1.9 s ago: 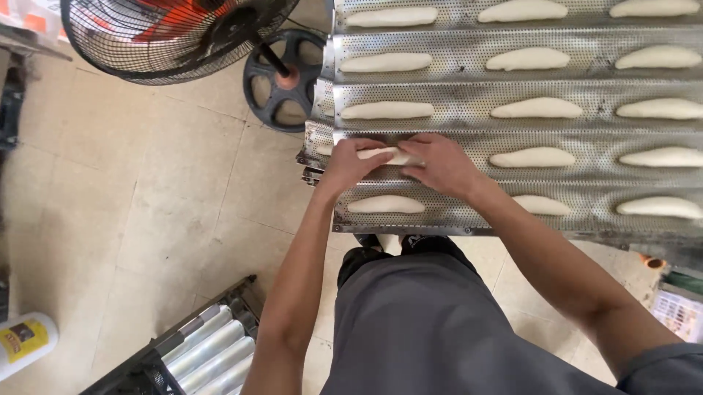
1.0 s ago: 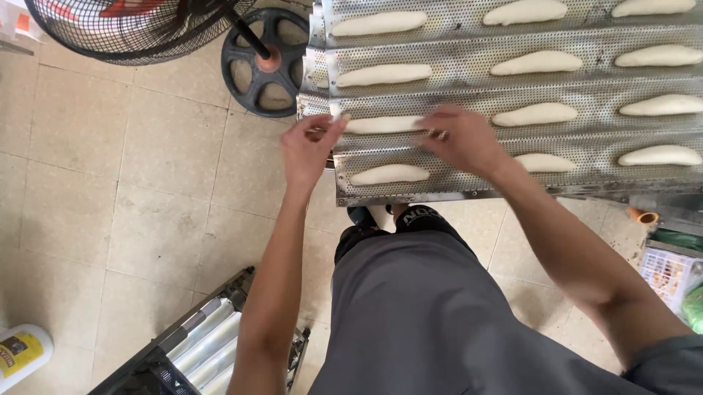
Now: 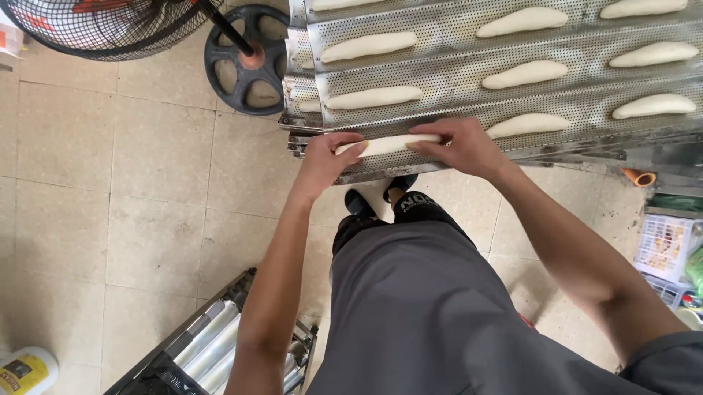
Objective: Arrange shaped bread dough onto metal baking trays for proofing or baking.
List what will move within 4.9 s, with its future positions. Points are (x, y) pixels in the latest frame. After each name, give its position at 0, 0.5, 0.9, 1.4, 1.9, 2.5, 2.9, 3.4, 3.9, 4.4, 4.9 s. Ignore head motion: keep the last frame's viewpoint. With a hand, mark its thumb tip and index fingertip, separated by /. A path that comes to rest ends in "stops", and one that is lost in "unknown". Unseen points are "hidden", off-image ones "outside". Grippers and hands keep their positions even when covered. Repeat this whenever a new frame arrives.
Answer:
shaped dough piece: (522, 21) (522, 21) (522, 21) (522, 21) (522, 21) (522, 21) (522, 21) (522, 21) outside outside outside
left hand: (366, 144)/(364, 139) (330, 109)/(324, 110) outside outside outside outside outside outside outside (514, 13)/(496, 21) (471, 21)/(453, 32)
right hand: (415, 150)/(412, 131) (464, 87)/(458, 74) outside outside outside outside outside outside (488, 21)/(481, 6) (522, 37)/(513, 9) (532, 22)/(529, 5)

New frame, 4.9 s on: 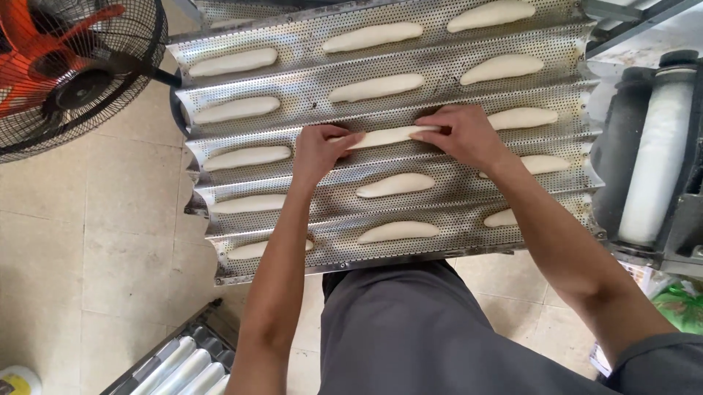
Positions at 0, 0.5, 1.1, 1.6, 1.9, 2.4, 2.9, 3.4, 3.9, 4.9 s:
shaped dough piece: (394, 185) (381, 187) (421, 186) (409, 193) (426, 128) stops
shaped dough piece: (398, 232) (398, 232) (398, 232) (398, 232) (398, 232) (413, 223) (402, 228) (396, 221) stops
shaped dough piece: (491, 15) (491, 15) hidden hidden hidden hidden hidden hidden outside outside
left hand: (362, 136)/(353, 138) (361, 164)/(356, 157) (416, 180)/(411, 163) (366, 183)/(352, 177) (357, 183)/(343, 173) (401, 207)/(403, 209) (380, 221)/(384, 210) (346, 219)/(334, 214) (420, 68)/(415, 68) outside
right hand: (416, 139)/(417, 122) (382, 194)/(375, 181) (438, 189)/(429, 166) (437, 178)/(437, 163) (422, 201)/(420, 186) (409, 237)/(400, 216) (419, 235)/(410, 211) (442, 214)/(441, 194) (468, 32)/(464, 18) outside

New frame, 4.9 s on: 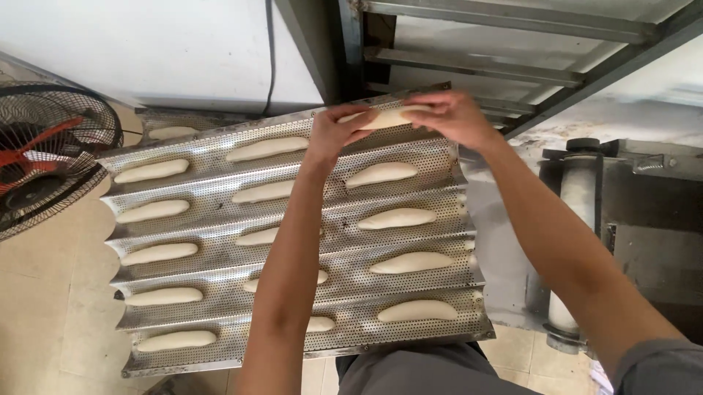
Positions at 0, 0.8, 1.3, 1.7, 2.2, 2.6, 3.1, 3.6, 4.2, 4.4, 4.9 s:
shaped dough piece: (387, 116) (373, 131) stops
shaped dough piece: (381, 174) (368, 173) (383, 170) (395, 165) (388, 166) (377, 167) stops
shaped dough piece: (397, 218) (397, 218) (397, 218) (397, 218) (397, 218) (375, 211) (387, 209) (391, 206) (376, 206) stops
shaped dough piece: (411, 262) (411, 262) (411, 262) (411, 262) (411, 262) (411, 262) (411, 262) (411, 262) (370, 246) (383, 252) (388, 240)
left hand: (367, 112)/(368, 108) (359, 148)/(354, 139) (384, 167)/(379, 158) (370, 161)/(373, 154) (353, 174)/(345, 167) (360, 195)/(362, 186) (386, 208)/(380, 197) (364, 205)/(359, 202) (358, 232)/(356, 224) (374, 231)/(377, 231) (377, 235)/(379, 223)
right hand: (409, 119)/(403, 103) (373, 182)/(365, 169) (395, 181)/(388, 161) (425, 157)/(418, 146) (428, 160)/(428, 147) (372, 219)/(364, 209) (402, 219)/(395, 199) (425, 203)/(427, 189) (374, 255)/(364, 244) (383, 262)/(371, 251) (406, 245)/(400, 223)

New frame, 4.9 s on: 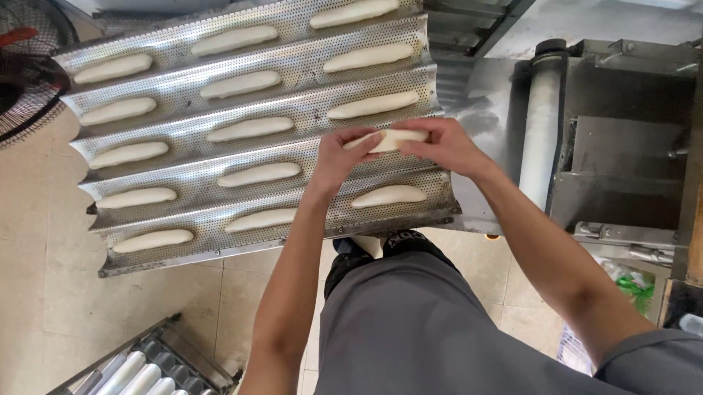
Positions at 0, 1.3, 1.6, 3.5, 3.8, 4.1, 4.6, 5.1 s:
perforated metal baking tray: (257, 128) (257, 128) (257, 128) (326, 127) (331, 135) (317, 195) (292, 253) (283, 318)
shaped dough piece: (136, 197) (136, 197) (136, 197) (205, 225) (221, 243) (207, 384) outside outside
shaped dough piece: (153, 240) (153, 240) (153, 240) (219, 270) (233, 289) outside outside outside
shaped dough piece: (234, 41) (234, 41) (234, 41) (267, 89) (289, 108) (267, 178) (220, 232) (209, 322)
shaped dough piece: (241, 83) (241, 83) (241, 83) (293, 132) (315, 147) (286, 224) (253, 268) (245, 363)
shaped dough piece: (250, 128) (250, 128) (250, 128) (331, 125) (341, 132) (320, 195) (292, 254) (273, 330)
shaped dough piece: (258, 174) (258, 174) (258, 174) (341, 168) (351, 175) (344, 235) (331, 285) (311, 360)
shaped dough piece: (264, 219) (264, 219) (264, 219) (354, 205) (363, 210) (368, 268) (371, 313) (348, 385)
shaped dough piece: (354, 12) hidden hidden hidden hidden hidden (291, 115) (279, 190)
shaped dough piece: (368, 57) (368, 57) (368, 57) hidden hidden hidden (331, 125) (316, 198)
shaped dough piece: (373, 105) (373, 105) (373, 105) hidden hidden hidden (368, 149) (349, 220)
shaped dough piece: (387, 139) (382, 144) (382, 144) hidden hidden hidden (394, 182) (387, 239)
shaped dough piece: (389, 196) (391, 193) (391, 189) hidden hidden hidden (429, 250) (434, 293)
left hand: (375, 137)/(375, 129) (395, 189)/(388, 180) (376, 182)/(379, 176) (267, 234)/(279, 226) (276, 244)/(284, 242) (285, 343)/(283, 330) outside outside
right hand: (404, 148)/(397, 129) (404, 197)/(397, 174) (415, 186)/(409, 167) unknown

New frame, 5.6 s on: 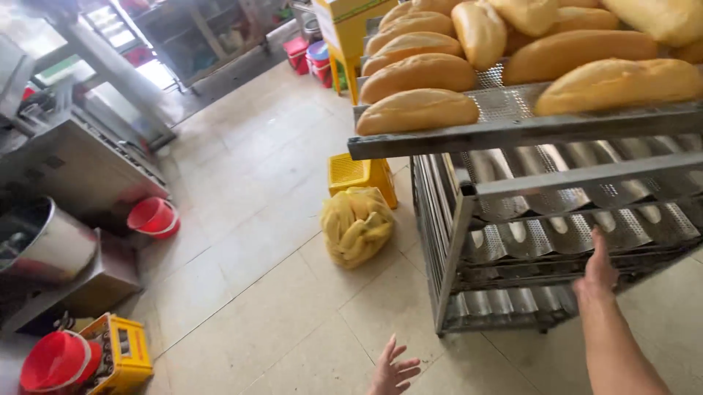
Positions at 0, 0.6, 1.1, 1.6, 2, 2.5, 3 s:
left hand: (393, 337)/(406, 349) (556, 180)/(561, 195) outside outside outside outside outside
right hand: (597, 227)/(600, 253) outside outside outside outside outside outside

